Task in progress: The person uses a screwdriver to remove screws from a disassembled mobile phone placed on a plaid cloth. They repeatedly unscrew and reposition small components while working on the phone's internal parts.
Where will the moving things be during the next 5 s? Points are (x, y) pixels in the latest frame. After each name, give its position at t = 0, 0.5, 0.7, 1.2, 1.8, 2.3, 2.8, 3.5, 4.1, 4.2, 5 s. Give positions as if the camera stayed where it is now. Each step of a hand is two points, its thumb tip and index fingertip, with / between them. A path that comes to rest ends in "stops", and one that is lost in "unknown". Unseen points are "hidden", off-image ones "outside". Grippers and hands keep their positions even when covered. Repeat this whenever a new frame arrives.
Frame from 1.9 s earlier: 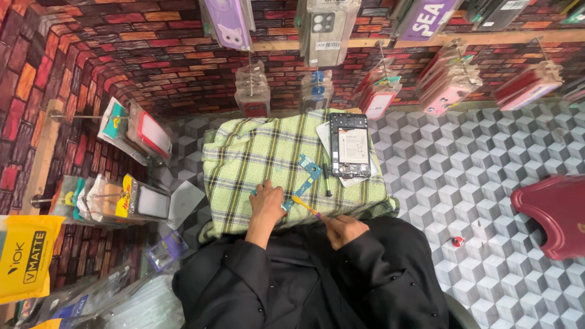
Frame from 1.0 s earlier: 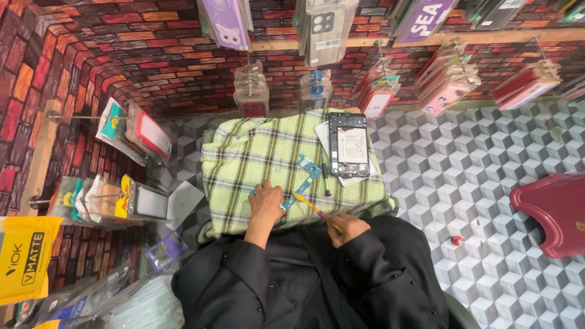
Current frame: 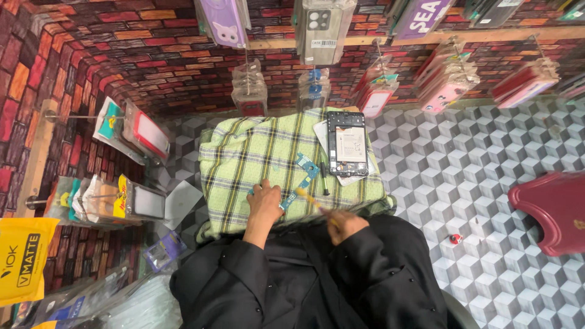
teal phone circuit board: (292, 196) (290, 195) (288, 198) (286, 199) (263, 203) (263, 201) (261, 209) (261, 209) (248, 203) (249, 203) (253, 202)
yellow and purple toothbrush: (320, 207) (312, 212) (322, 202) (326, 201) (325, 205) (320, 209) (321, 201) (319, 203) (320, 200) (320, 206) (325, 192)
left hand: (282, 212)/(277, 196) (288, 209)/(281, 189) (281, 207)/(281, 194) (277, 204)/(281, 190) (268, 207)/(270, 198) (284, 210)/(276, 191) (390, 301)/(391, 290) (339, 271)/(343, 264) (267, 210)/(274, 201) (272, 208)/(279, 202) (278, 211)/(282, 200)
right hand: (330, 222)/(324, 211) (325, 228)/(321, 216) (332, 219)/(327, 205) (337, 217)/(332, 207) (336, 220)/(333, 206) (330, 221)/(328, 209) (336, 213)/(332, 204) (333, 213)/(330, 203) (335, 210)/(332, 201) (336, 211)/(332, 201) (339, 200)/(339, 191)

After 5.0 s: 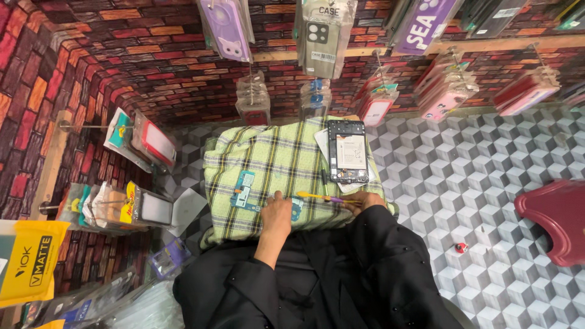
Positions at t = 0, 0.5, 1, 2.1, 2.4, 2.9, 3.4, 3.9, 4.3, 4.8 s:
teal phone circuit board: (259, 208) (250, 211) (258, 209) (270, 184) (288, 198) (270, 201) stops
yellow and purple toothbrush: (329, 198) (322, 209) (329, 202) (350, 174) (338, 185) (334, 193) (329, 201) (333, 202) (337, 198) (328, 205)
left hand: (282, 217)/(286, 206) (272, 211)/(288, 185) (279, 215)/(282, 193) (277, 186)/(268, 180) (273, 194)/(270, 184) (250, 187)/(237, 183) (294, 231)/(289, 204) (300, 243)/(291, 213) stops
right hand: (343, 206)/(343, 198) (338, 216)/(335, 205) (343, 211)/(342, 201) (361, 191)/(363, 185) (351, 199)/(349, 189) (351, 204)/(345, 194) (346, 212)/(341, 203) (350, 210)/(349, 203) (350, 208)/(349, 200) (345, 212)/(345, 207)

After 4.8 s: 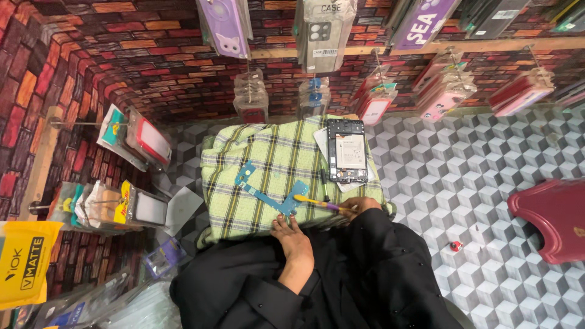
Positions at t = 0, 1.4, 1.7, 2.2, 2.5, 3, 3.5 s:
yellow and purple toothbrush: (325, 206) (317, 213) (321, 199) (328, 206) (324, 211) (324, 205) (332, 189)
right hand: (342, 213)/(342, 207) (332, 217)/(331, 211) (337, 208)/(336, 203) (343, 213)/(343, 207) (340, 220)/(337, 212) (337, 213)/(336, 207) (345, 202)/(346, 195)

